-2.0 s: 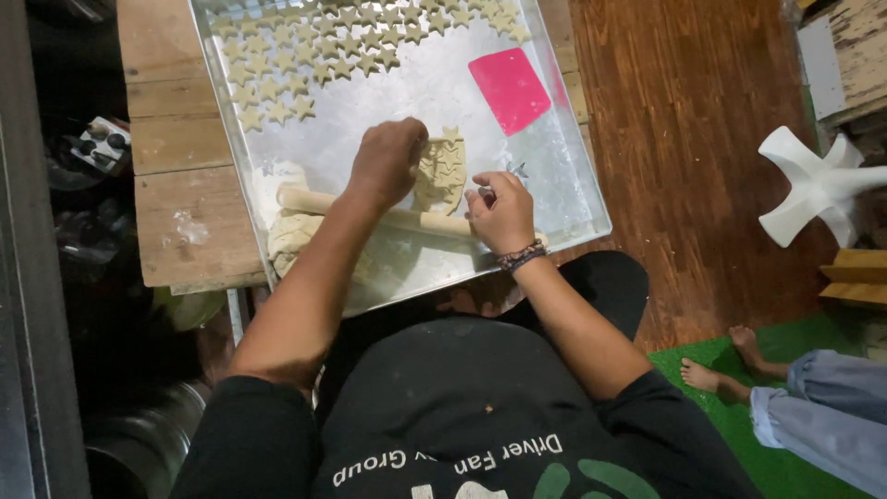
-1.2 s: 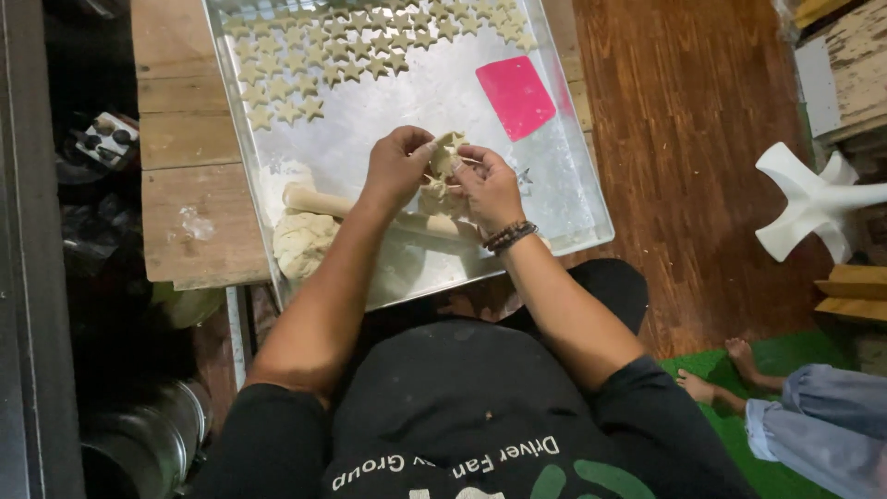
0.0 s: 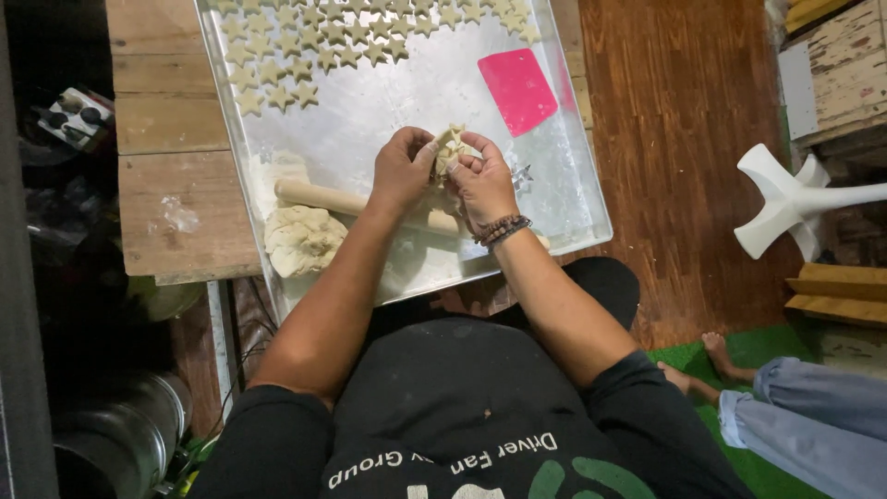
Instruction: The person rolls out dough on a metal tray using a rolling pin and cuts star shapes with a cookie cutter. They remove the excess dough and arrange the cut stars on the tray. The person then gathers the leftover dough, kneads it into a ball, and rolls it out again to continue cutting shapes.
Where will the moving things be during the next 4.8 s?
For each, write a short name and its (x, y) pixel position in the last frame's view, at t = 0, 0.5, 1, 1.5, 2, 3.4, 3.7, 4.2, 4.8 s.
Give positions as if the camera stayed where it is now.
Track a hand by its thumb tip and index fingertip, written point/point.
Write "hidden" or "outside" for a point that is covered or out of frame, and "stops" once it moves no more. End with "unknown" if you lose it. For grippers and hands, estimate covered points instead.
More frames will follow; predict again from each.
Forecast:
dough sheet with star cutouts: (446, 155) (451, 149) (451, 155) (449, 153) (447, 156) (446, 173) stops
left hand: (432, 147)/(433, 143) (441, 166)/(433, 123) (431, 167)/(430, 123) (438, 160)/(432, 122) (434, 156)/(428, 122) (427, 152)/(425, 130) (429, 149)/(432, 130) (432, 154)/(433, 128) (438, 161)/(441, 131)
right hand: (447, 163)/(463, 137) (446, 162)/(465, 132) (447, 169)/(462, 134) (447, 172)/(462, 127) (449, 172)/(465, 124) (495, 124)/(494, 113) (501, 128)/(480, 107) (479, 149)/(472, 144) (486, 155)/(474, 150)

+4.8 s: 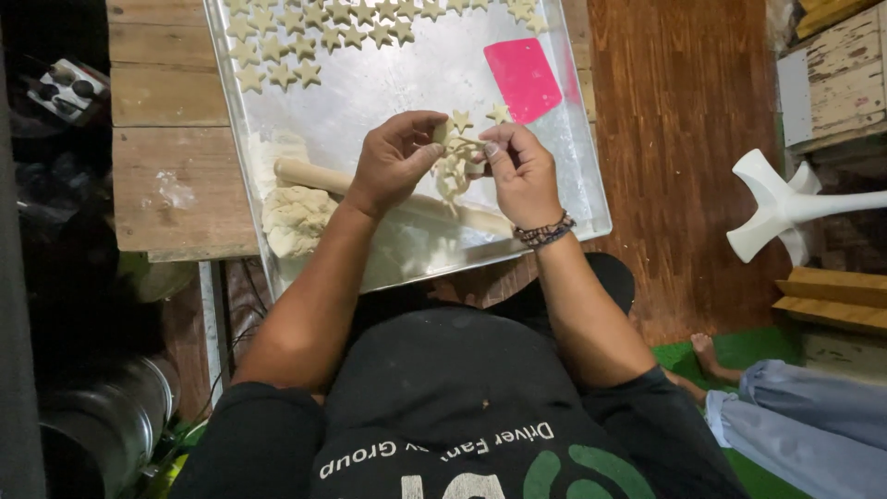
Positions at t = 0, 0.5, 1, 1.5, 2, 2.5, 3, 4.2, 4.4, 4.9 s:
pink plastic dough scraper: (523, 79) (523, 79) (523, 79) (511, 81) (500, 88) (490, 110) (481, 107) (393, 40) (380, 84) (372, 86)
dough sheet with star cutouts: (453, 164) (452, 160) (284, 197) (191, 192) (191, 191) stops
dough star: (499, 114) (499, 114) (499, 114) (499, 114) (499, 114) (482, 126) (478, 126) (344, 60) stops
dough star: (460, 121) (460, 121) (460, 121) (460, 121) (460, 121) (460, 121) (457, 120) (324, 73) stops
left hand: (442, 147)/(446, 117) (437, 161)/(452, 132) (274, 195)/(277, 169) (167, 197)/(174, 174) (166, 199)/(176, 174) (171, 198)/(180, 176) (175, 202)/(183, 177) (175, 198)/(182, 174) stops
right hand: (490, 142)/(479, 137) (489, 142)/(482, 131) (549, 124)/(548, 119) (514, 95)/(532, 111) (490, 104)/(539, 71) (493, 118)/(517, 92) (493, 114)/(495, 77) (421, 50)/(422, 7) (422, 101)/(407, 89) (417, 106)/(392, 94)

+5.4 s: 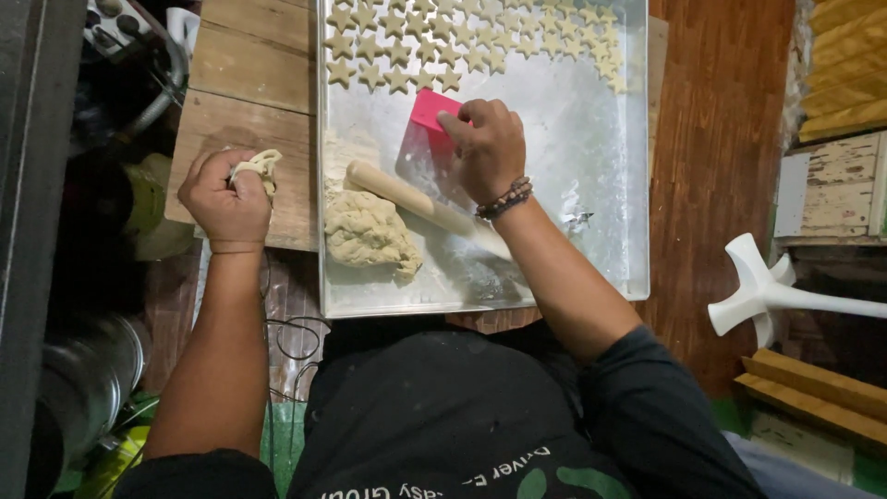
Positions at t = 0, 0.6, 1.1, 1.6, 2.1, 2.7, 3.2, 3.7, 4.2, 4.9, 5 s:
pink plastic dough scraper: (438, 114) (469, 117) (560, 171) (544, 168) (530, 180) (501, 168) (550, 103) (573, 119) (561, 103) (596, 154) (585, 169)
dough star: (499, 170) (499, 170) (499, 170) (499, 170) (501, 170) (479, 143) (514, 75) (518, 69) stops
dough star: (495, 192) (495, 192) (495, 192) (495, 192) (495, 192) (491, 162) (534, 92) (564, 70) stops
dough star: (521, 182) (521, 182) (521, 182) (524, 182) (521, 194) (498, 177) (534, 112) hidden hidden (551, 126) (551, 126)
dough star: (517, 205) (517, 205) (517, 205) (517, 205) (517, 216) (480, 194) (494, 132) stops
right hand: (459, 137)/(444, 124) (495, 121)/(476, 111) (573, 171)/(579, 154) (559, 165)/(569, 154) (545, 179)/(551, 170) (514, 166)/(519, 159) (560, 103)/(575, 95) (588, 125)/(595, 104) (576, 101)/(589, 87) (613, 157)/(626, 142) (603, 168)/(616, 153)

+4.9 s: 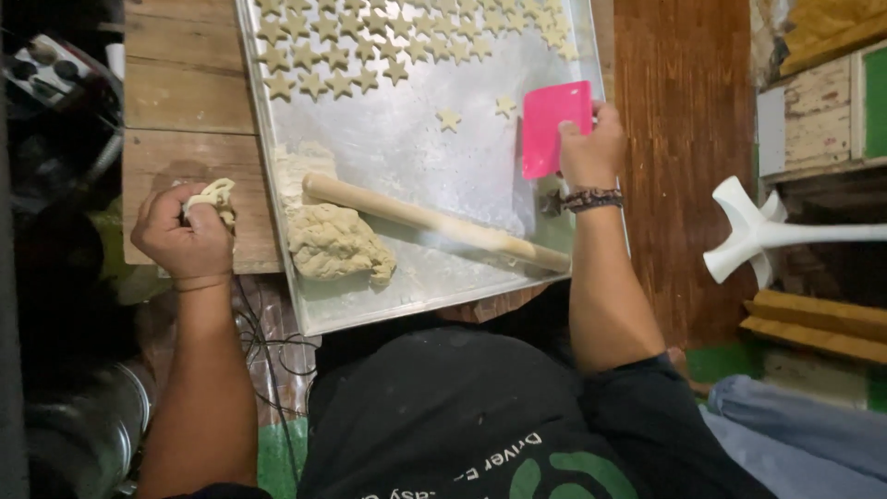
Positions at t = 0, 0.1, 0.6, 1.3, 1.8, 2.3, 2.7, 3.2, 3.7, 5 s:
pink plastic dough scraper: (554, 126) (546, 142) (535, 108) (544, 104) (534, 94) (540, 81) (542, 77) (471, 141) (563, 123) (554, 94)
dough star: (504, 105) (504, 105) (512, 68) (512, 60) (512, 51) (507, 45) stops
dough star: (449, 121) (449, 121) (449, 121) (449, 121) (449, 121) (449, 121) (449, 121) (488, 103) (524, 87) (527, 55)
right hand: (571, 126)/(582, 109) (564, 139)/(574, 122) (554, 107)/(559, 92) (565, 102)/(568, 88) (550, 98)/(553, 81) (556, 81)/(563, 66) (556, 75)/(565, 59) (488, 141)/(492, 118) (578, 126)/(585, 110) (575, 97)/(580, 81)

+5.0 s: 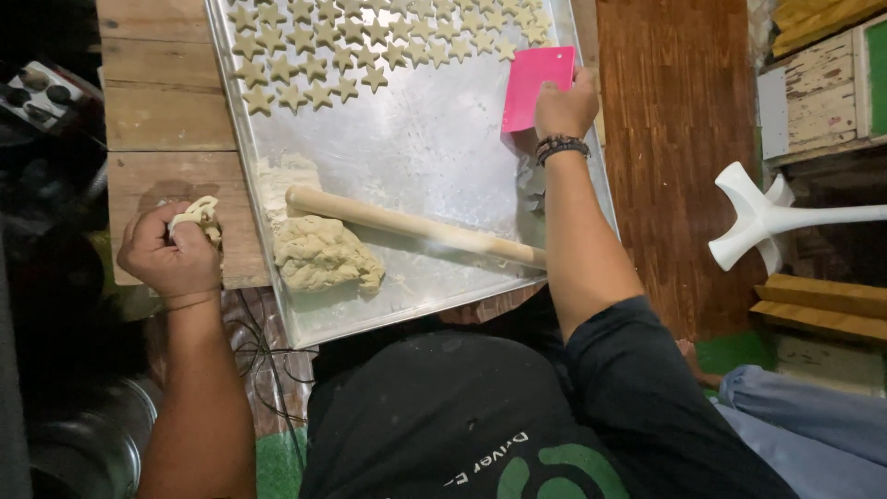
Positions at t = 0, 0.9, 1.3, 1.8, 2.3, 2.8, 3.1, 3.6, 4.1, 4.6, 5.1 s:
pink plastic dough scraper: (535, 87) (564, 125) (550, 140) (537, 145) stops
dough sheet with star cutouts: (200, 216) (179, 214) (187, 224) (345, 239) hidden hidden hidden hidden hidden hidden hidden
large lump of dough: (326, 255) (326, 255) (326, 255) (360, 266) (323, 248) (341, 234) (344, 240) (345, 252) (326, 263) stops
left hand: (178, 230)/(185, 207) (158, 219)/(153, 197) (142, 199)/(143, 211) (346, 241)/(351, 219) (301, 238)/(303, 213) (317, 226)/(327, 218) (319, 228)/(323, 227) (314, 214)/(318, 220) (383, 234)/(386, 208) (506, 232)/(481, 242) (478, 198)/(458, 178)
right hand: (555, 89)/(560, 73) (577, 130)/(591, 113) (592, 160)/(592, 137) (417, 246)/(405, 218) (324, 265)/(325, 239) (348, 261)/(346, 257) (345, 264)/(346, 255) (348, 267)/(347, 259) (439, 218)/(433, 188) (517, 189)/(464, 172) (507, 196)/(462, 186)

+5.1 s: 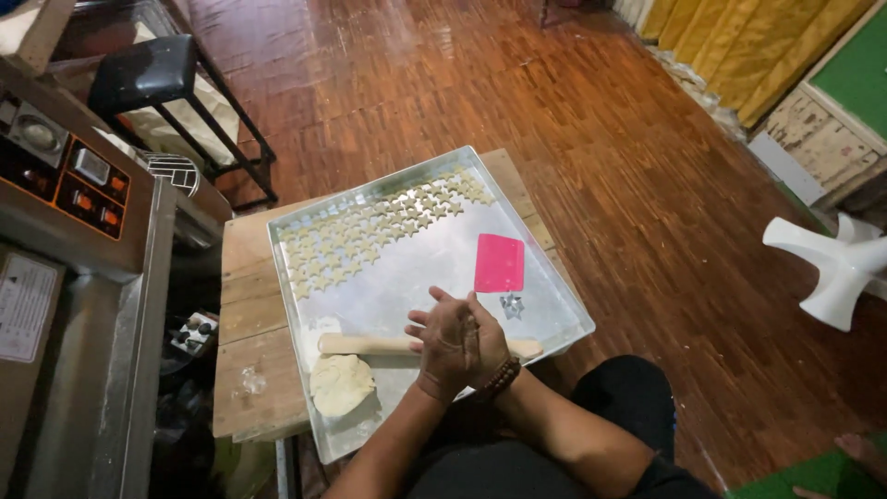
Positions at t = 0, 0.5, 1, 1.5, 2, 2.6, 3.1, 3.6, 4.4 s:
left hand: (455, 310)/(430, 299) (459, 306)/(445, 276) (473, 320)/(464, 322) (479, 315)/(473, 295) (465, 317)/(450, 278) (469, 316)/(463, 331) (458, 304)/(441, 279) (461, 319)/(449, 288) (477, 320)/(477, 331)
right hand: (450, 298)/(424, 301) (459, 293)/(448, 302) (473, 283)/(428, 299) (479, 287)/(440, 278) (452, 315)/(457, 288) (474, 285)/(427, 291) (465, 276)/(417, 288) (457, 307)/(452, 318) (466, 287)/(417, 291)

